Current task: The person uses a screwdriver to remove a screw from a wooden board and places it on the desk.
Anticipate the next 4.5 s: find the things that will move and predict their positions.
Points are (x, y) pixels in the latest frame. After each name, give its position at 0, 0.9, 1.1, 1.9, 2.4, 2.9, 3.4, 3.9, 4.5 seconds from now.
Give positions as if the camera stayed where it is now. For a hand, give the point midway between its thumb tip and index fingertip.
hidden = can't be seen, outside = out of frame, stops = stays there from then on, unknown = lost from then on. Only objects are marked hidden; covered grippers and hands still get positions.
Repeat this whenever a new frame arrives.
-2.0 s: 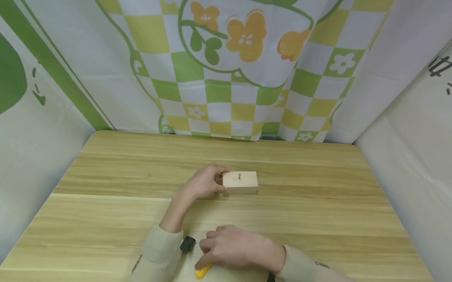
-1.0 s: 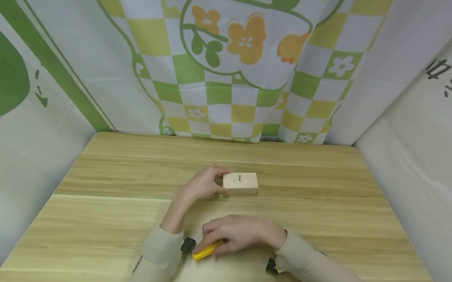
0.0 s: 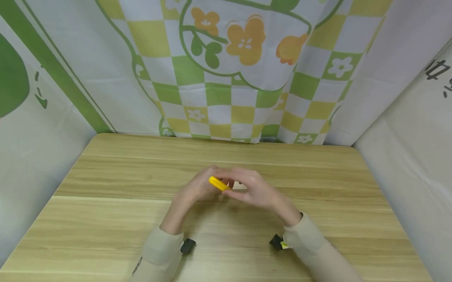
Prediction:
yellow-handled screwdriver: (221, 186) (243, 154) (242, 155) (242, 157) stops
right hand: (213, 184) (235, 150) (234, 150) (234, 151) (233, 149) (234, 150) (235, 150) (234, 149) (238, 149)

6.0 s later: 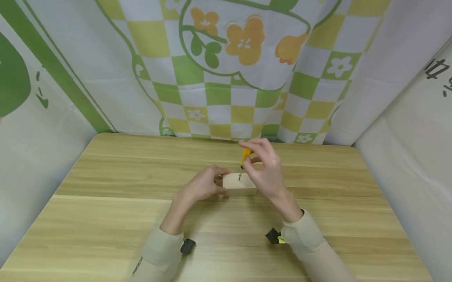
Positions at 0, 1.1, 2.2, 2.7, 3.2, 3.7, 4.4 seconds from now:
yellow-handled screwdriver: (245, 157) (264, 159) (276, 165) (276, 173) (277, 182) (276, 190) (275, 194)
small metal screw: (239, 178) (240, 177) hidden hidden (215, 184) (214, 192) (213, 192)
left hand: (224, 181) (236, 176) (230, 172) (218, 172) (210, 180) (209, 190) (210, 191)
right hand: (237, 150) (260, 152) (271, 162) (273, 175) (273, 185) (267, 197) (266, 202)

